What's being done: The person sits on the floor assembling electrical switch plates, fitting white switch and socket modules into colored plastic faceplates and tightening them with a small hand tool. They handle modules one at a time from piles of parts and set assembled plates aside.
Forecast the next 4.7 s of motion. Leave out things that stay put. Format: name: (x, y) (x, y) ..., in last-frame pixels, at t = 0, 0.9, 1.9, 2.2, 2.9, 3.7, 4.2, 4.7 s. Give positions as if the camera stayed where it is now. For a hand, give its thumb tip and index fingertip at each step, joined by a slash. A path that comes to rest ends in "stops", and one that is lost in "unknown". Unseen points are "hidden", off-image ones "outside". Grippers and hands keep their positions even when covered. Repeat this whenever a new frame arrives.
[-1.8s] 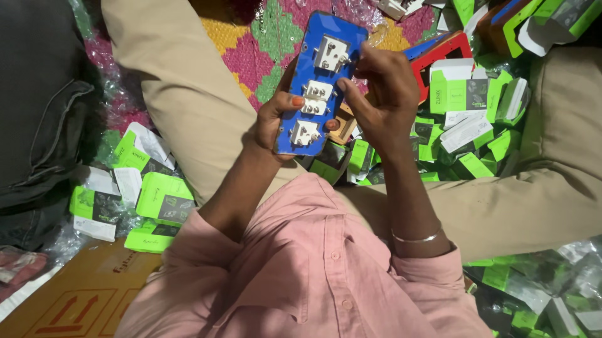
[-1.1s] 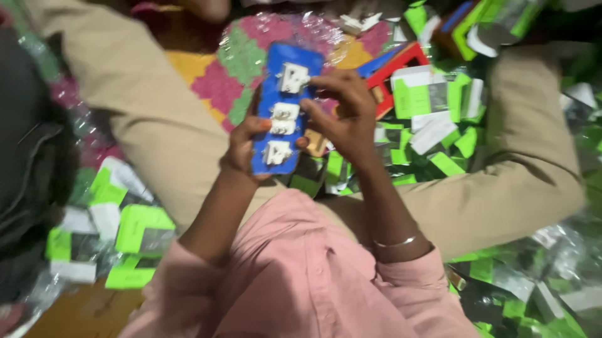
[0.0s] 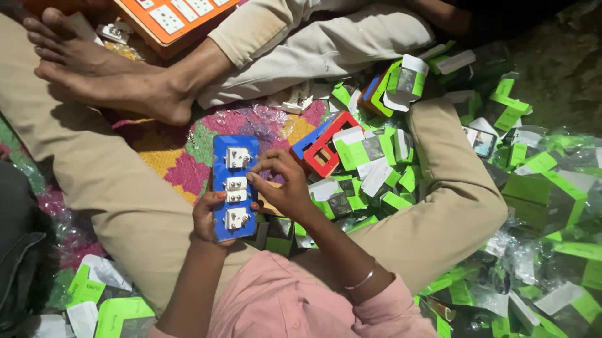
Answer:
blue faceplate with white switches and sockets: (235, 188) (228, 192) (137, 191) (142, 192) (220, 186) (252, 186) (251, 174) (249, 173)
left hand: (222, 193)/(232, 162) (217, 196)/(226, 163) (127, 209)/(132, 176) (132, 209)/(144, 176) (209, 201)/(205, 159) (250, 201)/(246, 161) (257, 199)/(248, 161) (258, 196)/(247, 160)
right hand: (249, 178)/(253, 167) (242, 181)/(245, 162) (200, 154)/(198, 146) (195, 147)/(195, 145) (264, 152)/(264, 145) (255, 171)/(255, 162) (258, 168)/(257, 161) (259, 165)/(261, 158)

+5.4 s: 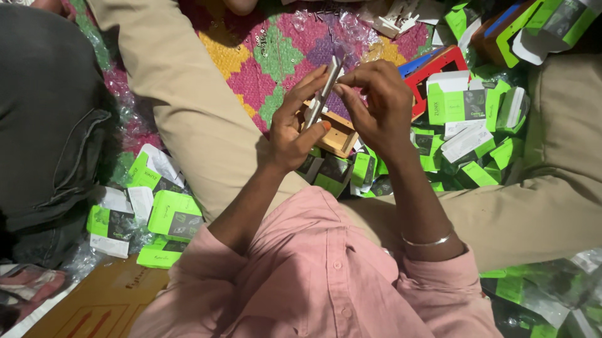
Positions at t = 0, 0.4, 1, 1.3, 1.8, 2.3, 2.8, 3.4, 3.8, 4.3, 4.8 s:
blue faceplate with white switches and sockets: (322, 94) (323, 94) (325, 96) (321, 107) (331, 133) (304, 59) (307, 48) (312, 55) (323, 62) (324, 63) (320, 60)
left hand: (324, 126)/(325, 78) (327, 126)/(327, 77) (325, 128)/(329, 77) (319, 122)/(325, 75) (283, 90)/(346, 99) (319, 108)/(329, 94) (314, 101)/(315, 80) (319, 111)/(316, 87) (320, 116)/(320, 92) stops
right hand: (336, 88)/(343, 79) (339, 84)/(349, 77) (342, 89)/(351, 82) (367, 77)/(375, 72) (369, 71)/(376, 68) (374, 79)/(370, 81) (340, 94)/(345, 93) (341, 108)/(343, 99) (341, 113)/(338, 102) (341, 111)/(342, 102) (337, 110)/(339, 98)

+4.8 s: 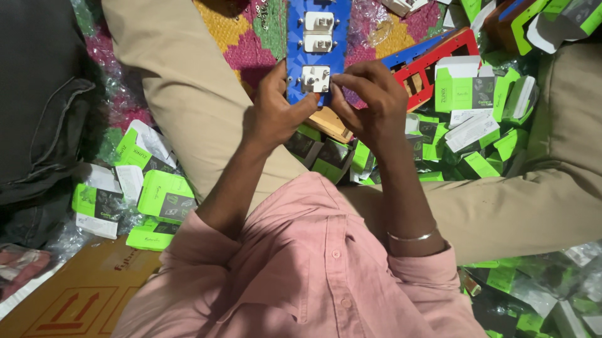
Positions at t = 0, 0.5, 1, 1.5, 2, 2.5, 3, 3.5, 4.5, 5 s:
blue faceplate with white switches and sockets: (318, 33) (320, 35) (320, 35) (317, 33) (310, 28) (310, 28) (308, 29) (301, 29) (355, 44) (354, 74)
left hand: (316, 95)/(318, 67) (318, 95)/(317, 70) (317, 95)/(318, 69) (314, 92)/(315, 64) (312, 89)/(313, 62) (311, 89)/(312, 61) (310, 90)/(310, 64) (309, 89)/(305, 66) (297, 86)/(314, 51) (306, 75)/(293, 28)
right hand: (333, 89)/(336, 76) (336, 91)/(340, 79) (335, 89)/(337, 76) (334, 88)/(338, 75) (327, 94)/(335, 77) (327, 96)/(333, 73) (325, 97)/(330, 72) (318, 89)/(327, 71) (435, 44)/(403, 35) (411, 69)/(399, 56)

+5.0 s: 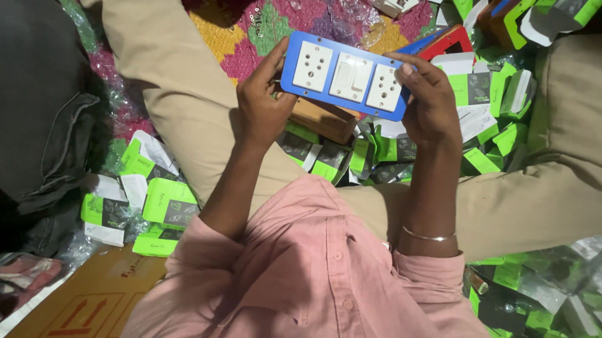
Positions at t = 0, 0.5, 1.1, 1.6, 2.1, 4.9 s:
blue faceplate with white switches and sockets: (348, 76) (343, 75) (386, 50) (417, 51) (333, 88) hidden
wooden box with orange sides: (322, 116) (322, 116) (322, 100) (324, 63) (331, 106) hidden
left hand: (301, 80)/(286, 35) (295, 76)/(296, 38) (289, 70)/(287, 58) (284, 53)/(279, 37) (281, 63)/(280, 46) outside
right hand: (404, 69)/(392, 57) (353, 114)/(376, 56) (385, 70)/(445, 43) (405, 84)/(460, 38) (347, 123)/(357, 70) (514, 50)/(547, 36)

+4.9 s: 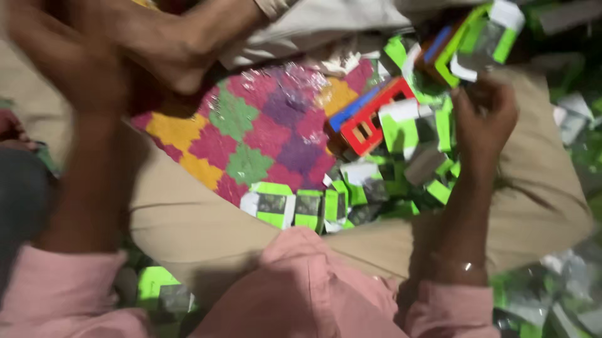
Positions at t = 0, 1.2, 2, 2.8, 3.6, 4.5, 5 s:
red faceplate: (377, 116) (386, 114) (380, 97) (282, 151) (301, 147) (276, 139) (276, 139)
wooden back box: hidden (382, 118) (375, 102) (281, 154) (278, 163) stops
left hand: outside (371, 149)/(363, 98) (358, 137)/(342, 87) (255, 170)/(261, 131) (255, 151)/(254, 143) (235, 139)/(233, 132) (229, 139)/(228, 136)
right hand: (450, 94)/(474, 79) (384, 170)/(392, 158) (389, 164)/(393, 154) (306, 137)/(311, 114) (350, 144)/(360, 134) (353, 73)/(351, 52) (365, 73)/(371, 69)

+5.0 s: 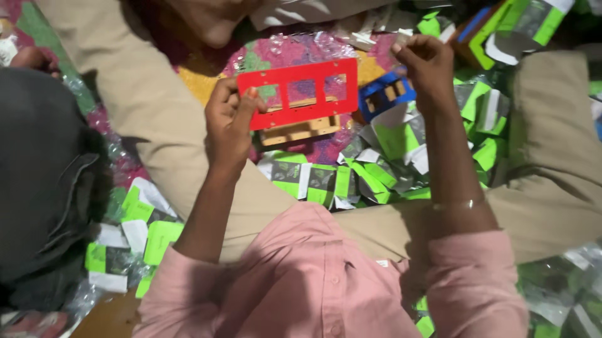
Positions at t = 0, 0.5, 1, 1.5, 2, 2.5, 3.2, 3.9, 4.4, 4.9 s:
red faceplate: (299, 93) (315, 100) (331, 108) (334, 125) (340, 131) (322, 128) (248, 93) (271, 95) (316, 125) (320, 129)
white switch module: hidden (383, 103) (327, 108) (333, 126) (338, 137) (320, 126) (245, 90) (269, 92) (317, 127) (320, 131)
left hand: (251, 90)/(250, 88) (276, 92)/(278, 99) (296, 105)/(299, 97) (301, 115)/(303, 108) (307, 131)/(318, 113) (320, 141)/(321, 113) (250, 103)/(236, 78) (273, 106)/(267, 85) (316, 145)/(316, 116) (322, 151)/(322, 122)
right hand: (394, 44)/(401, 41) (388, 120)/(386, 105) (334, 121)/(332, 110) (352, 116)/(365, 90) (341, 119)/(348, 112) (324, 113)/(331, 108) (310, 53)/(316, 49) (345, 53)/(349, 52) (338, 129)/(335, 121) (334, 128)/(334, 123)

